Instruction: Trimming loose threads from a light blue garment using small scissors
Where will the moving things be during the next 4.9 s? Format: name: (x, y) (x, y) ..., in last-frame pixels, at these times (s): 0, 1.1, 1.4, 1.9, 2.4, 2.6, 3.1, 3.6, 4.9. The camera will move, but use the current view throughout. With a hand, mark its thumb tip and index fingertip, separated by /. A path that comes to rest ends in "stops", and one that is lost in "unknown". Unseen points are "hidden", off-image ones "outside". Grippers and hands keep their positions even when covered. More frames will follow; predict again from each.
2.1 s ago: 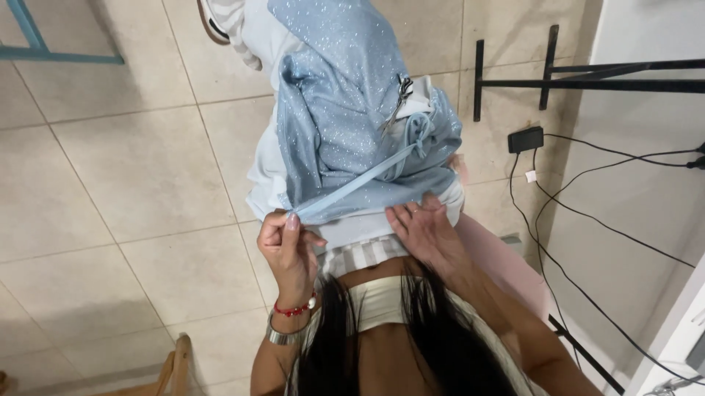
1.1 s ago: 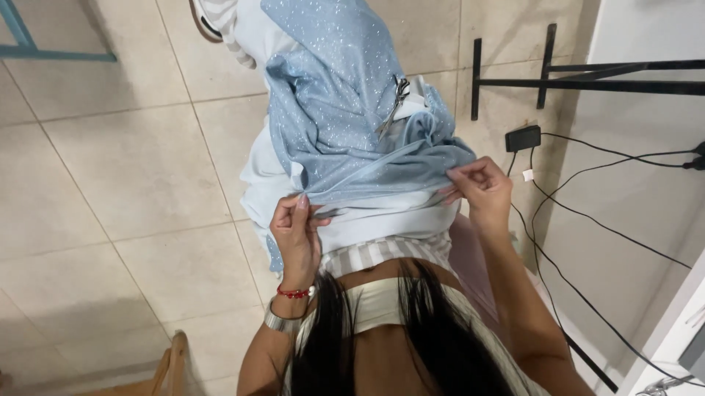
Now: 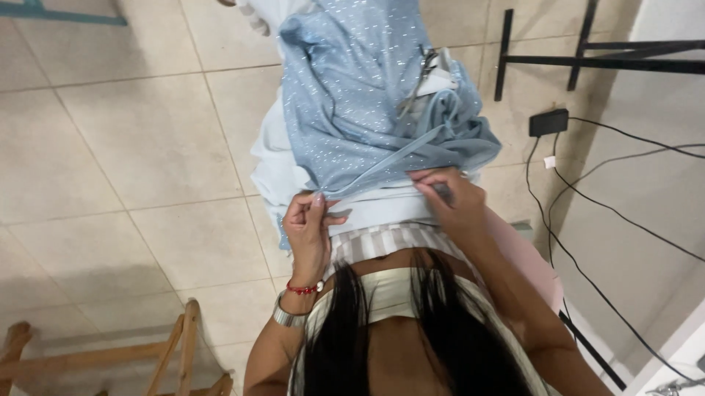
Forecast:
light blue glittery garment: (372, 110) (360, 119) stops
left hand: (316, 198)/(319, 200) (322, 208)/(323, 201) stops
right hand: (414, 186)/(420, 185) (334, 205)/(341, 206) (337, 204)/(342, 207) (332, 207)/(330, 208) (333, 202)/(330, 206) (329, 204)/(336, 210) (328, 204)/(342, 215) (331, 207)/(343, 219) (335, 203)/(347, 213)

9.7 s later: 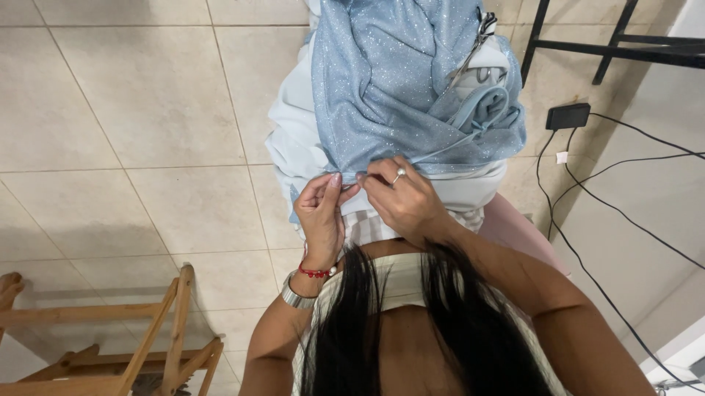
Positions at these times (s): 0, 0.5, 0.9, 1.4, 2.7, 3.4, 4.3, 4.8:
left hand: (335, 179)/(336, 174) (340, 179)/(339, 174) (345, 182)/(343, 177) (338, 179)/(339, 174) (333, 182)/(342, 181) (332, 181)/(338, 176) (342, 183)/(342, 189) (337, 180)/(337, 187)
right hand: (364, 178)/(371, 191) (367, 177)/(369, 186) (365, 177)/(370, 185) (360, 179)/(363, 178) (380, 171)/(385, 162) (382, 185)/(387, 185) (382, 181)/(387, 185) (383, 176)/(387, 179)

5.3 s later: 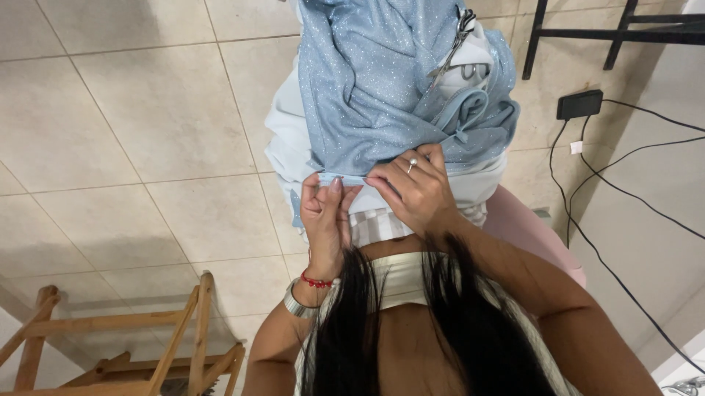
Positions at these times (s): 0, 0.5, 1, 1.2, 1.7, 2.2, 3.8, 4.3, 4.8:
light blue glittery garment: (388, 90) (387, 89) (387, 90) (387, 90) (389, 91) (404, 86) (354, 61) (387, 92) (388, 81)
left hand: (334, 184)/(324, 178) (347, 184)/(338, 172) (345, 183)/(336, 173) (344, 183)/(337, 173) (337, 183)/(329, 176) (326, 185)/(320, 180) (280, 115)/(271, 104) (310, 165)/(300, 157) (323, 176)/(319, 168)
right hand: (369, 175)/(375, 179) (369, 174)/(376, 178) (370, 176)/(375, 179) (370, 177)/(375, 180) (371, 178)/(375, 179) (431, 199)/(433, 197) outside outside outside

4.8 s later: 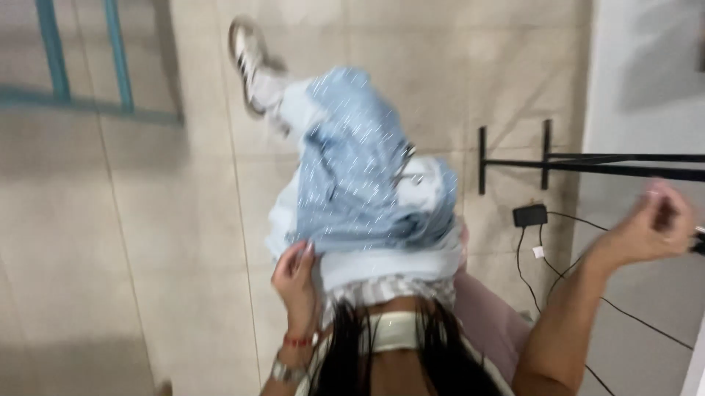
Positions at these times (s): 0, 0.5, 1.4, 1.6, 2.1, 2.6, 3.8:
light blue glittery garment: (358, 181) (339, 200) (342, 204) (343, 205) (346, 203) (346, 202) (332, 208)
left hand: (309, 249)/(306, 244) (312, 272)/(305, 268) (313, 275)/(305, 274) (315, 277)/(309, 277) (321, 277)/(316, 277) (314, 275)/(307, 272) (308, 285)/(286, 270)
right hand: (648, 185)/(646, 187) (313, 278)/(313, 277) (325, 273)/(326, 274) (326, 273)/(327, 274) (326, 272)/(326, 273) (327, 271)/(324, 271) (323, 286)/(325, 283)

